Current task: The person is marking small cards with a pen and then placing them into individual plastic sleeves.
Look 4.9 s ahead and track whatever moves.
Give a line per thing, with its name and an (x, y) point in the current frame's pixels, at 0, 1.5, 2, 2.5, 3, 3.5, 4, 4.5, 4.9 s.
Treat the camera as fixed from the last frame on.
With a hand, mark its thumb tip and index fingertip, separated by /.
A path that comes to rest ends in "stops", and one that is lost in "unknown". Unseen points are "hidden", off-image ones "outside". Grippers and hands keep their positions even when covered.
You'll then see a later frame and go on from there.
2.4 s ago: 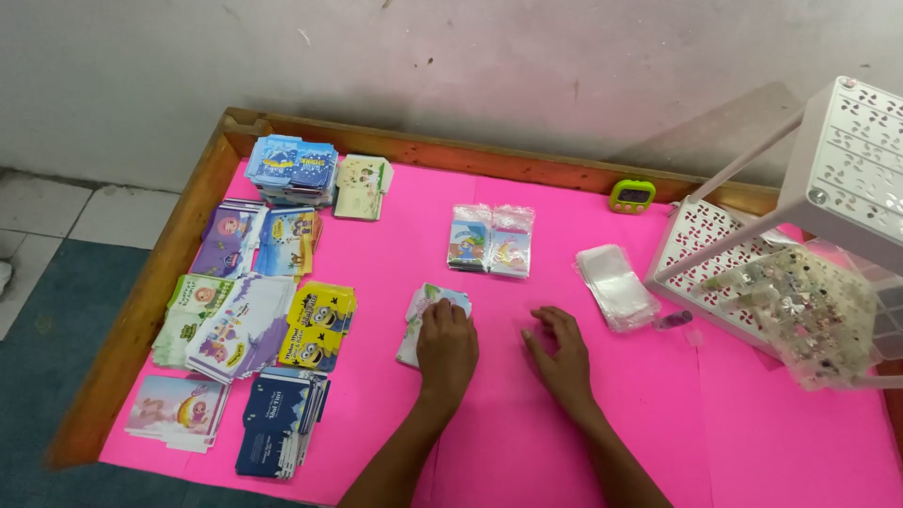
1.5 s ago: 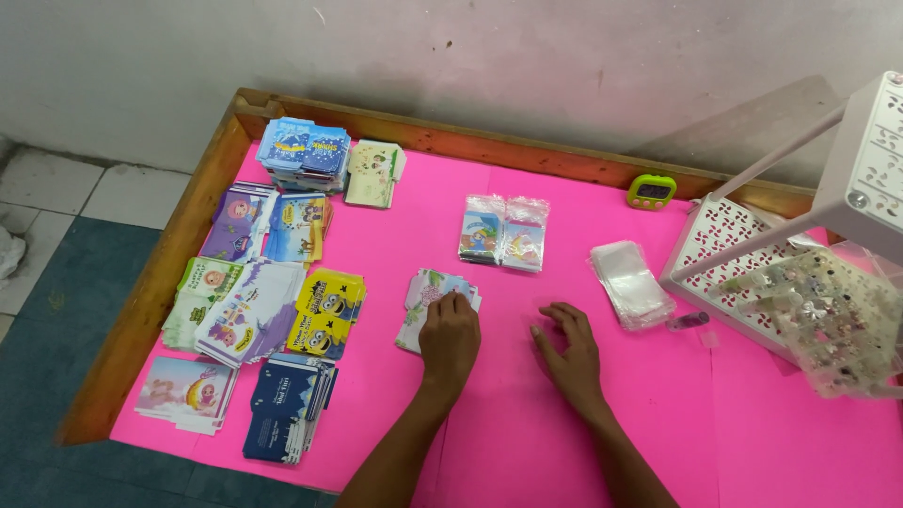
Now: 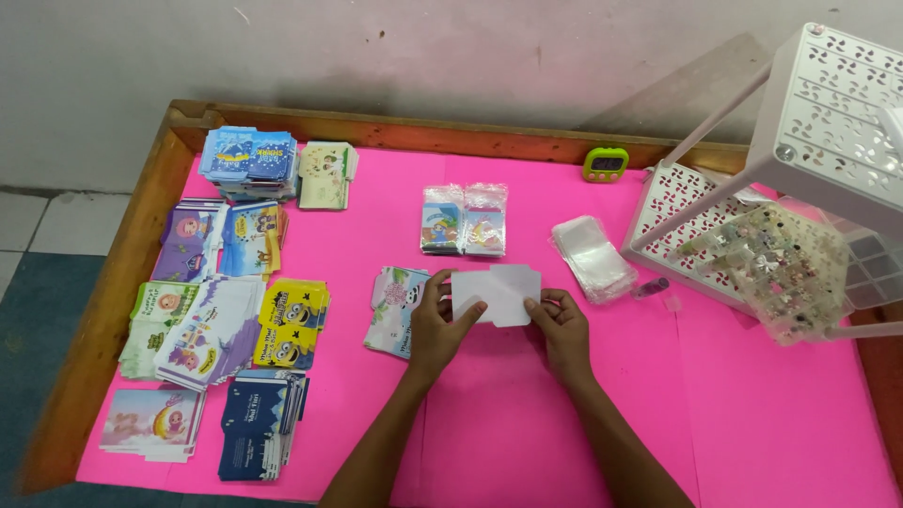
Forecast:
printed card with white back: (495, 295) (479, 299) (481, 302) (483, 304) (482, 304) (484, 311) (489, 317) stops
short purple and white pen: (650, 288) (524, 326) (520, 322) (518, 327) (529, 318) (537, 315) (539, 314) (542, 326) (538, 346)
left hand: (486, 305)/(455, 271) (476, 309)/(478, 295) (484, 312)/(477, 293) (487, 317)/(483, 301) (486, 318)/(489, 306) (491, 326)/(496, 316) (497, 334)/(501, 323) stops
right hand: (524, 300)/(531, 297) (518, 326)/(527, 315) (511, 329)/(518, 313) (510, 333)/(517, 320) (516, 326)/(521, 312) (522, 324)/(528, 307) (528, 320)/(534, 306) (530, 328)/(532, 316) (526, 347)/(534, 339)

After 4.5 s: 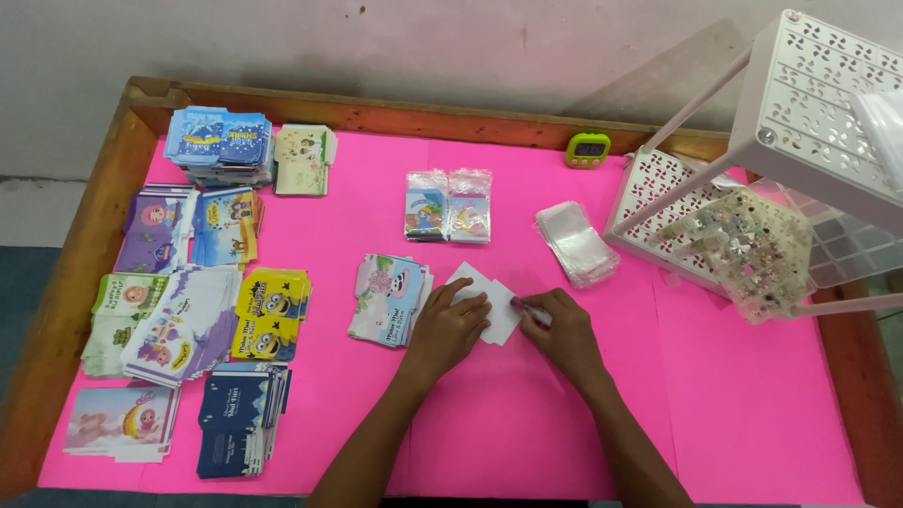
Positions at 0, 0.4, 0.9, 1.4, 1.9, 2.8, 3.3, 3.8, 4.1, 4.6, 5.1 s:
short purple and white pen: (532, 310) (528, 331) (530, 322) (521, 303) (528, 316) (530, 317) (522, 305) (528, 311) (514, 349) (520, 346) (516, 299)
right hand: (520, 313)/(521, 301) (515, 332)/(523, 324) (516, 324)/(525, 316) (505, 307)/(513, 299) (515, 318)/(523, 310) (514, 322)/(522, 311) (510, 307)/(515, 298) (515, 313)/(521, 305) (501, 352)/(507, 344) (509, 346)/(513, 339) (505, 305)/(510, 295)

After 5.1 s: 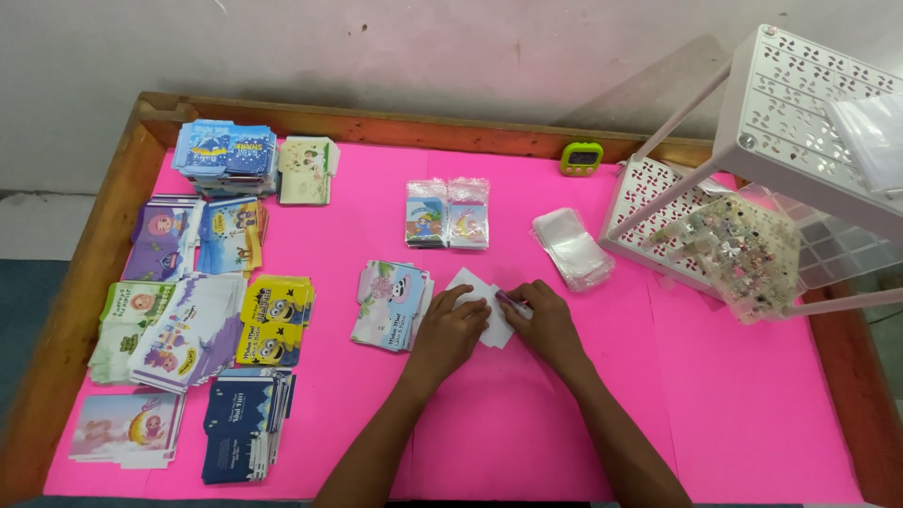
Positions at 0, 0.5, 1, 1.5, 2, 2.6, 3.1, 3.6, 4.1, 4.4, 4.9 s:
short purple and white pen: (515, 303) (511, 305) (518, 345) (522, 332) (517, 307) (525, 323) (523, 332) (525, 316) (516, 297) (520, 307) (527, 334)
right hand: (504, 309)/(509, 300) (501, 310)/(508, 301) (506, 350)/(514, 341) (511, 337)/(518, 327) (504, 314)/(513, 307) (512, 329)/(521, 321) (511, 335)/(521, 329) (510, 320)/(521, 313) (505, 301)/(509, 292) (509, 310)/(514, 301) (515, 342)/(523, 330)

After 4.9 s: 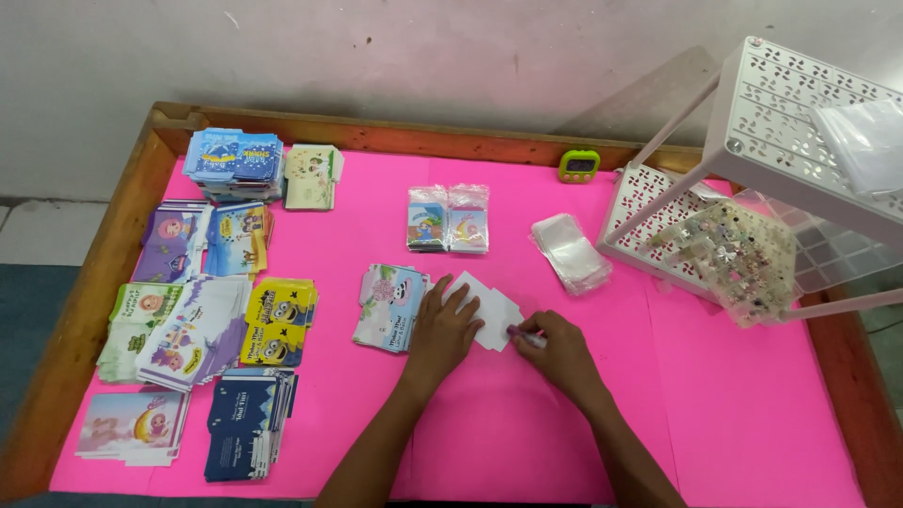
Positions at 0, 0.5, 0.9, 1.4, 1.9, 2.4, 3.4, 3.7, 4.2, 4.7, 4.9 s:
short purple and white pen: (526, 336) (527, 328) (513, 304) (518, 307) (527, 333) (561, 325) (632, 272) stops
left hand: (481, 320)/(478, 301) (481, 318)/(483, 306) (482, 319)/(484, 306) (482, 319)/(484, 306) (485, 321)/(487, 305) (482, 327)/(493, 309) (498, 366)/(503, 316) (498, 361)/(503, 317) (493, 347)/(498, 318) (494, 345)/(496, 321) (491, 340)/(493, 319)
right hand: (515, 343)/(522, 332) (514, 332)/(524, 323) (504, 309)/(509, 301) (505, 312)/(512, 303) (515, 338)/(525, 331) (554, 325)/(551, 309) (622, 276)/(642, 271) (634, 308)/(667, 290) (513, 337)/(515, 329) stops

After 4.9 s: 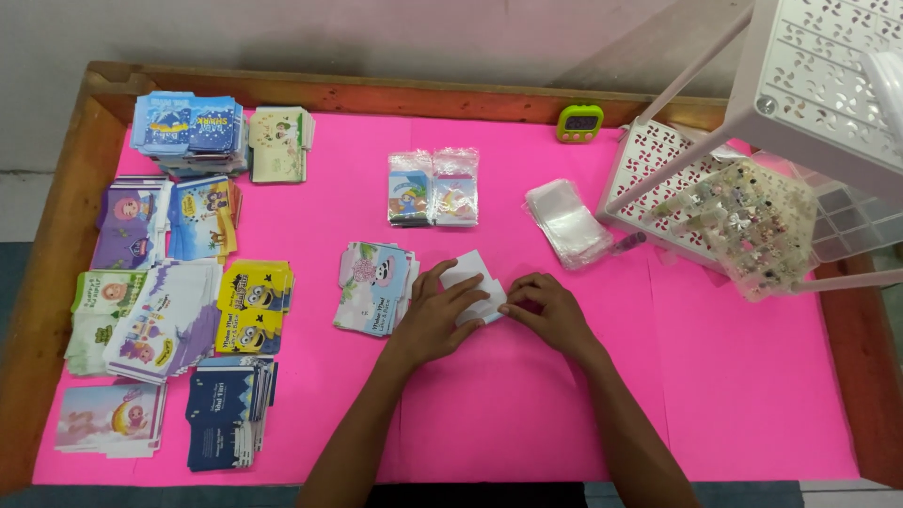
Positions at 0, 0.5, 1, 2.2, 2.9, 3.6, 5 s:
left hand: (482, 320)/(485, 298) (482, 315)/(488, 296) (479, 322)/(489, 306) (479, 325)/(485, 321) stops

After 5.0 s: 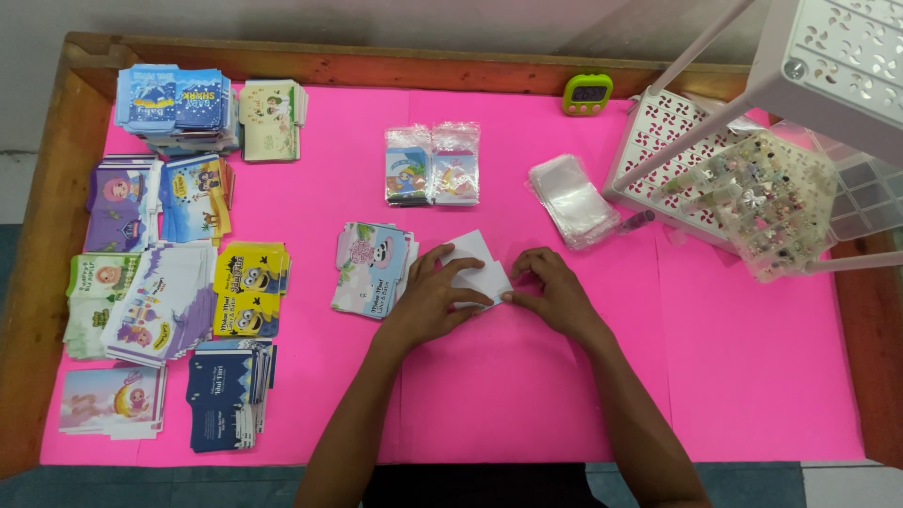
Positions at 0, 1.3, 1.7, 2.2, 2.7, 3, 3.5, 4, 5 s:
left hand: (479, 313)/(488, 305) (460, 320)/(480, 294) (457, 321)/(474, 273) (457, 322)/(470, 270) (459, 323)/(469, 270) (458, 322)/(470, 270) (457, 319)/(470, 268) (459, 322)/(472, 271) (482, 296)/(481, 283)
right hand: (506, 299)/(513, 279) (475, 314)/(496, 332) (491, 311)/(510, 325) (514, 296)/(531, 315) (482, 308)/(500, 324) (498, 303)/(518, 317) (516, 289)/(534, 305) (485, 311)/(503, 326) (508, 287)/(515, 261)

